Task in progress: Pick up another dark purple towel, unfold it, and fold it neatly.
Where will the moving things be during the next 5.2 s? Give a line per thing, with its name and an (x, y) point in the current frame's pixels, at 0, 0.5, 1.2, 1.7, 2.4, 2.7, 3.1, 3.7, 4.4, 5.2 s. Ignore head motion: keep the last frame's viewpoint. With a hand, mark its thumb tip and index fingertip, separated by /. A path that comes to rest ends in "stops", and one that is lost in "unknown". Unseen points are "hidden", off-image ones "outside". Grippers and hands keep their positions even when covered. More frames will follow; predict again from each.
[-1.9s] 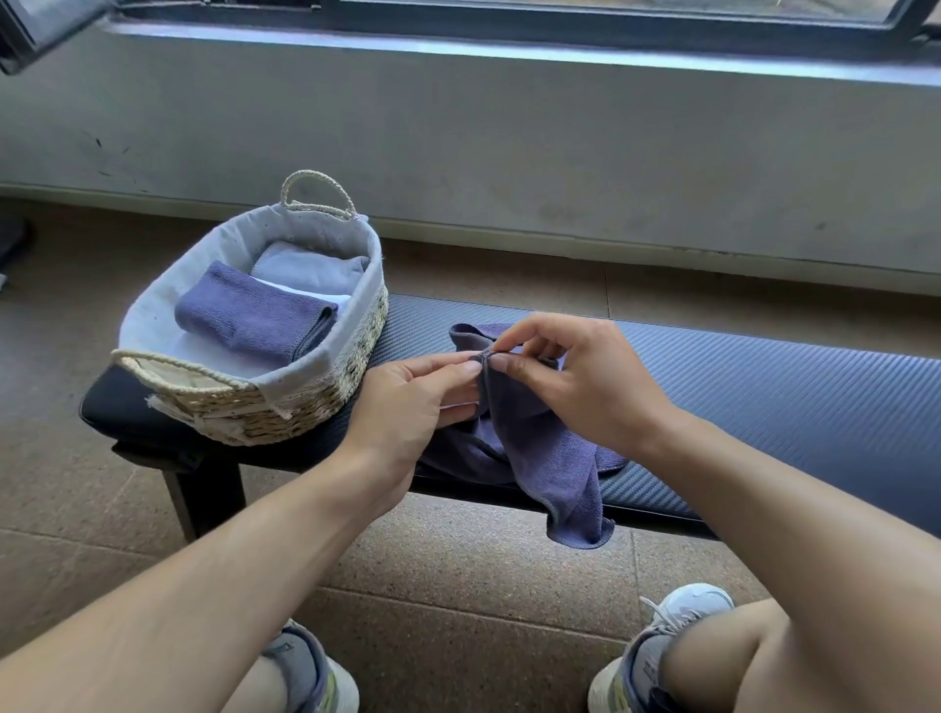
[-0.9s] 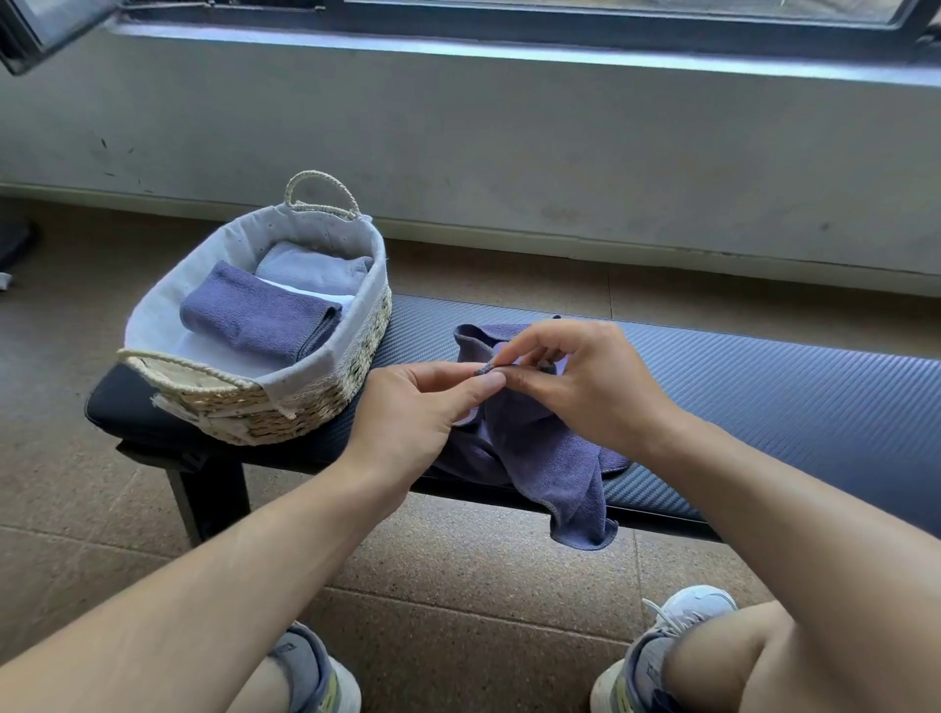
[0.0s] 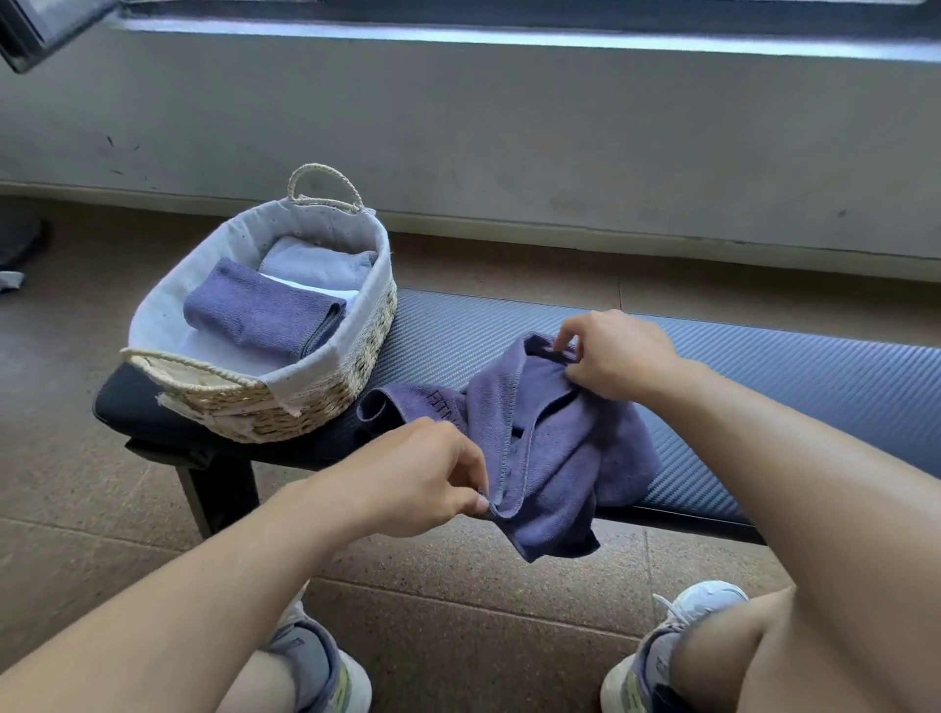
dark purple towel: (541, 434) (534, 441) (523, 437) (554, 455) (582, 628) (559, 485) (561, 463) (566, 455) (562, 420) (550, 408)
left hand: (493, 500)/(480, 499) (419, 382)/(415, 389) (376, 363)/(378, 361) (372, 370)/(378, 367) (404, 351)/(411, 354) (400, 337)/(404, 337) (428, 343)/(432, 341) (430, 342)/(427, 346) (472, 335)/(476, 312) (524, 417)/(491, 352)
right hand: (573, 361)/(555, 347) (625, 336)/(616, 330) (681, 366)/(653, 367) (729, 406)/(765, 393) outside (721, 475)/(800, 459) (707, 429)/(709, 407) (674, 372)/(701, 378) (671, 326)/(677, 316) (579, 399)/(592, 350)

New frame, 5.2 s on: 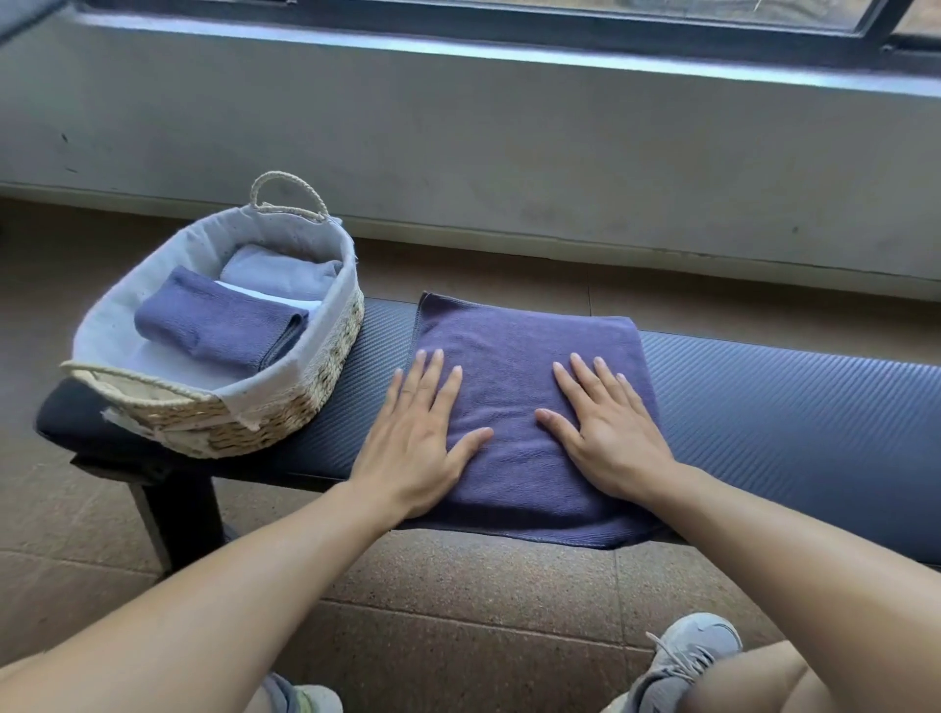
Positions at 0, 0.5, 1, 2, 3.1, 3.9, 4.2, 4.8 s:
dark purple towel: (515, 419) (521, 416) (527, 416) (527, 407) (530, 407) (532, 397) stops
left hand: (488, 428)/(457, 363) (495, 571)/(523, 448) (469, 516)/(512, 454) (460, 474)/(471, 467) (455, 476)/(438, 463) (414, 438)/(430, 436) (418, 436)/(425, 433) (406, 431)/(408, 414)
right hand: (543, 410)/(557, 360) (548, 422)/(569, 419) (599, 495)/(601, 479) (643, 443)/(620, 464) (631, 462)/(641, 458) (678, 432)/(674, 425) (667, 428)/(634, 443) (646, 455)/(659, 433)

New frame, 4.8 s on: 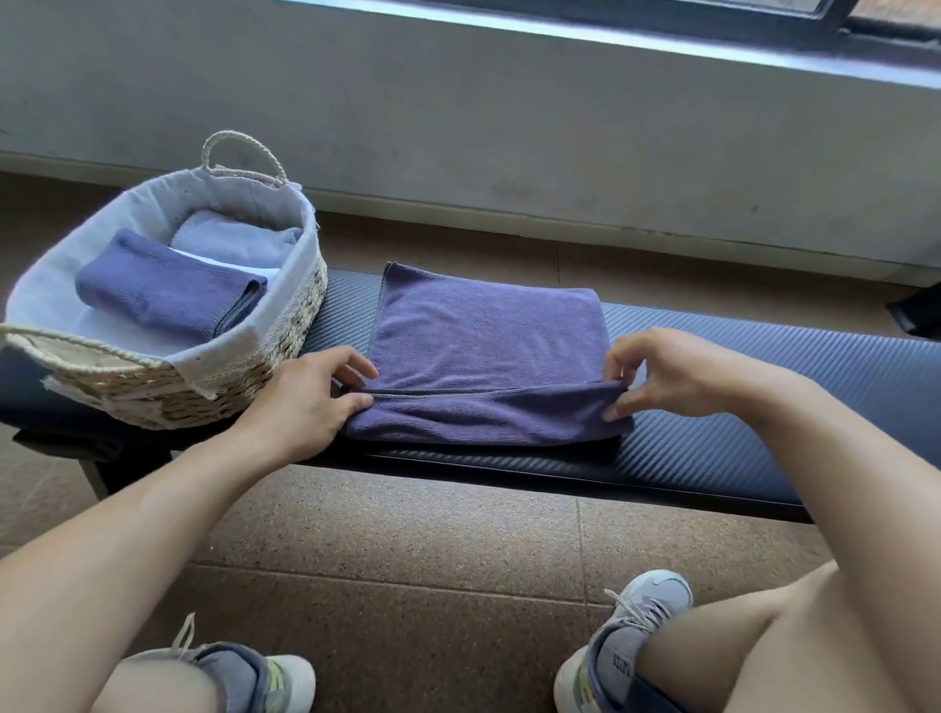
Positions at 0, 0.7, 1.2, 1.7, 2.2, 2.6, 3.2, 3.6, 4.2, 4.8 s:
left hand: (372, 399)/(373, 383) (380, 402)/(383, 379) (533, 405)/(532, 408) (560, 410)/(547, 426) (558, 410)/(556, 411) (568, 417)/(553, 416) (561, 424)/(549, 415) (554, 417)/(511, 400) (456, 410)/(431, 357) (383, 386)/(373, 359)
right hand: (604, 418)/(616, 397) (587, 374)/(606, 341) (555, 419)/(577, 398) (574, 404)/(586, 384) (569, 417)/(572, 393) (566, 417)/(565, 407) (564, 419)/(566, 407) (563, 420)/(573, 406) (574, 392)/(597, 381) (613, 379)/(642, 372)

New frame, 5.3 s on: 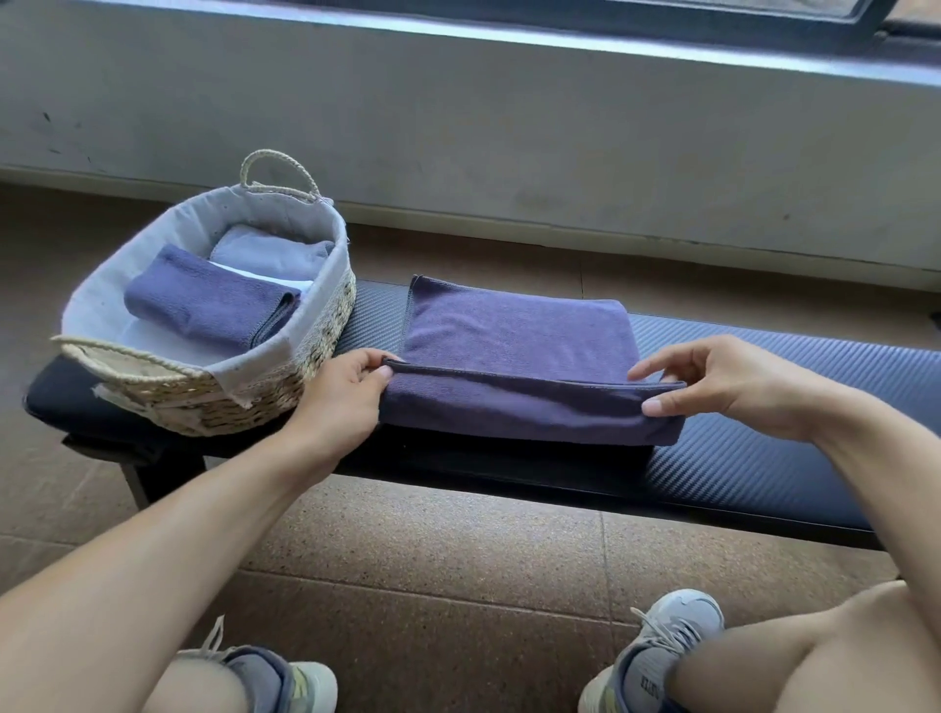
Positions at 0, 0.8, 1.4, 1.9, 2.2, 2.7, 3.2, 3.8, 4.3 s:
dark purple towel: (522, 368) (528, 384) (529, 444) (521, 428) (522, 425) (523, 433) (534, 447) (530, 329) (526, 329)
left hand: (386, 368)/(406, 372) (419, 437)/(403, 429) (411, 389)/(405, 394) (403, 356)/(396, 359) (401, 357)/(396, 360) (413, 385)/(387, 380) (421, 405)/(399, 378) (415, 299)/(385, 284) (401, 292)/(381, 281)
right hand: (643, 414)/(631, 388) (649, 382)/(665, 388) (641, 427)/(647, 438) (605, 367)/(619, 366) (606, 365)/(621, 364) (605, 374)/(631, 370) (653, 415)/(647, 408) (665, 302)/(677, 303) (666, 285)/(695, 281)

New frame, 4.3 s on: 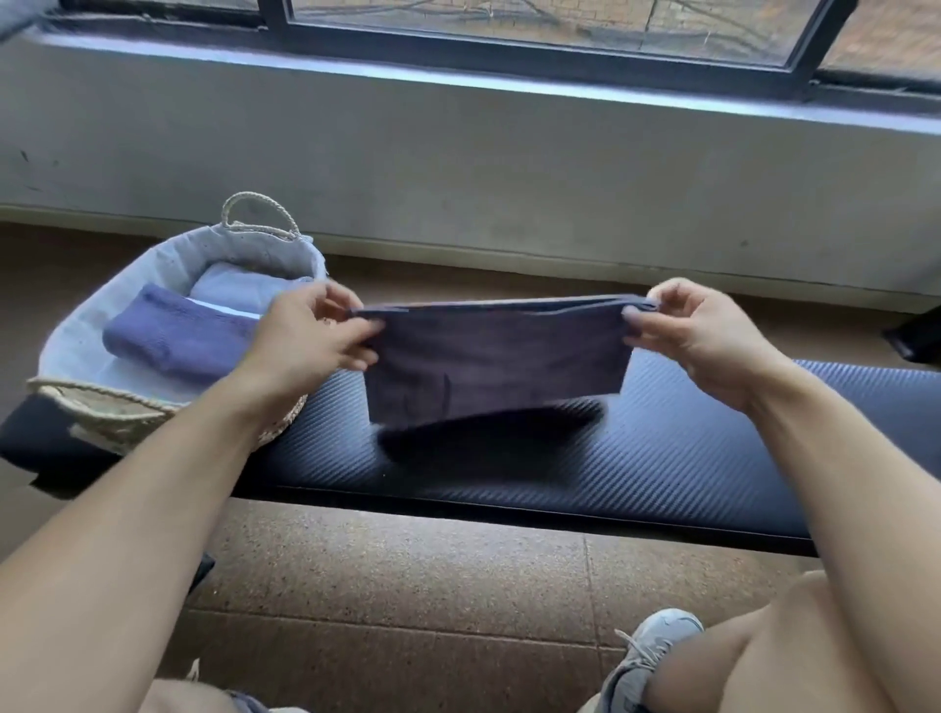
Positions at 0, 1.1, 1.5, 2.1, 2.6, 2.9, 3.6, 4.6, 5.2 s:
dark purple towel: (497, 359) (497, 423) (497, 425) (489, 425) (483, 426) (483, 426) (483, 426) (506, 419) (491, 431)
left hand: (378, 326)/(358, 316) (436, 422)/(426, 375) (464, 447)/(426, 368) (461, 480)/(431, 371) (449, 407)/(427, 361) (453, 423)/(418, 364) (456, 411)/(437, 359) (460, 422)/(433, 366) (416, 394)/(423, 376)
right hand: (624, 315)/(651, 310) (586, 361)/(616, 382) (578, 372)/(596, 384) (583, 390)/(609, 351) (519, 380)/(550, 331) (510, 401)/(550, 360) (513, 416)/(538, 367) (574, 373)/(566, 370) (505, 363)/(501, 334)

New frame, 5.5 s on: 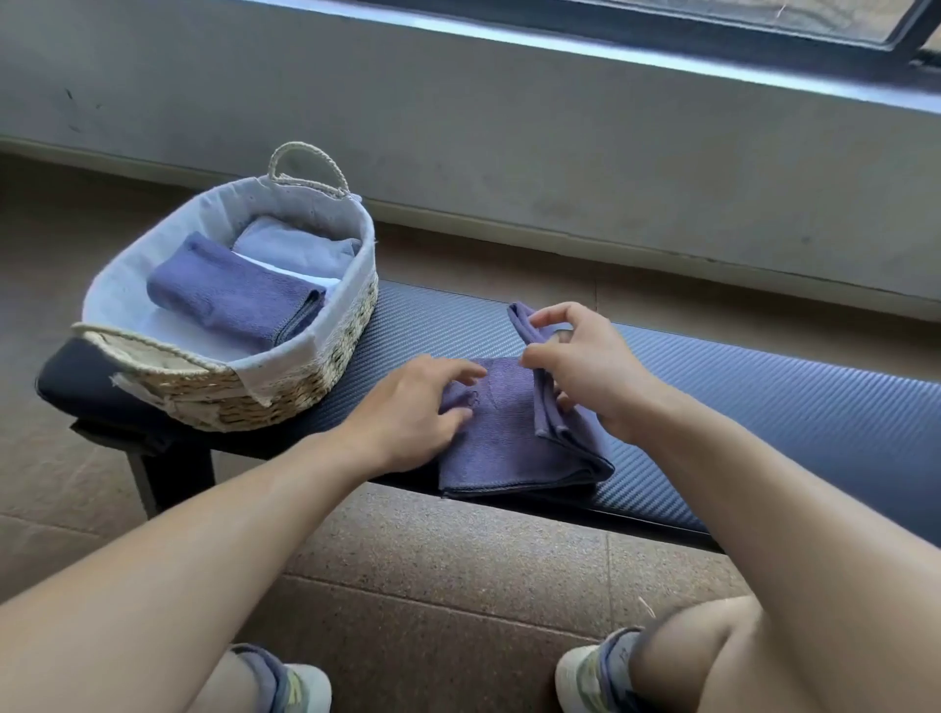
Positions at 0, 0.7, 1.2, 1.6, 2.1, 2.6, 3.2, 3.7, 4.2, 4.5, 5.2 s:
dark purple towel: (526, 423) (569, 404) (567, 394) (553, 403) (513, 429) (504, 437) (509, 420) (488, 420) stops
left hand: (470, 407)/(483, 370) (585, 532)/(594, 439) (588, 524)/(602, 426) (568, 546)/(602, 448) (429, 367)/(436, 368) (436, 365)/(445, 368) (451, 381)/(441, 360) (428, 370)/(437, 350) (470, 369)/(472, 346) (473, 389)/(465, 344) (501, 418)/(471, 357)
right hand: (525, 358)/(527, 329) (629, 344)/(612, 323) (612, 335)/(601, 313) (595, 334)/(587, 312) (508, 367)/(503, 338) (453, 378)/(458, 342) (524, 343)/(512, 327) (454, 421)/(491, 347) (454, 432)/(488, 350) (511, 381)/(520, 332) (499, 398)/(514, 345)

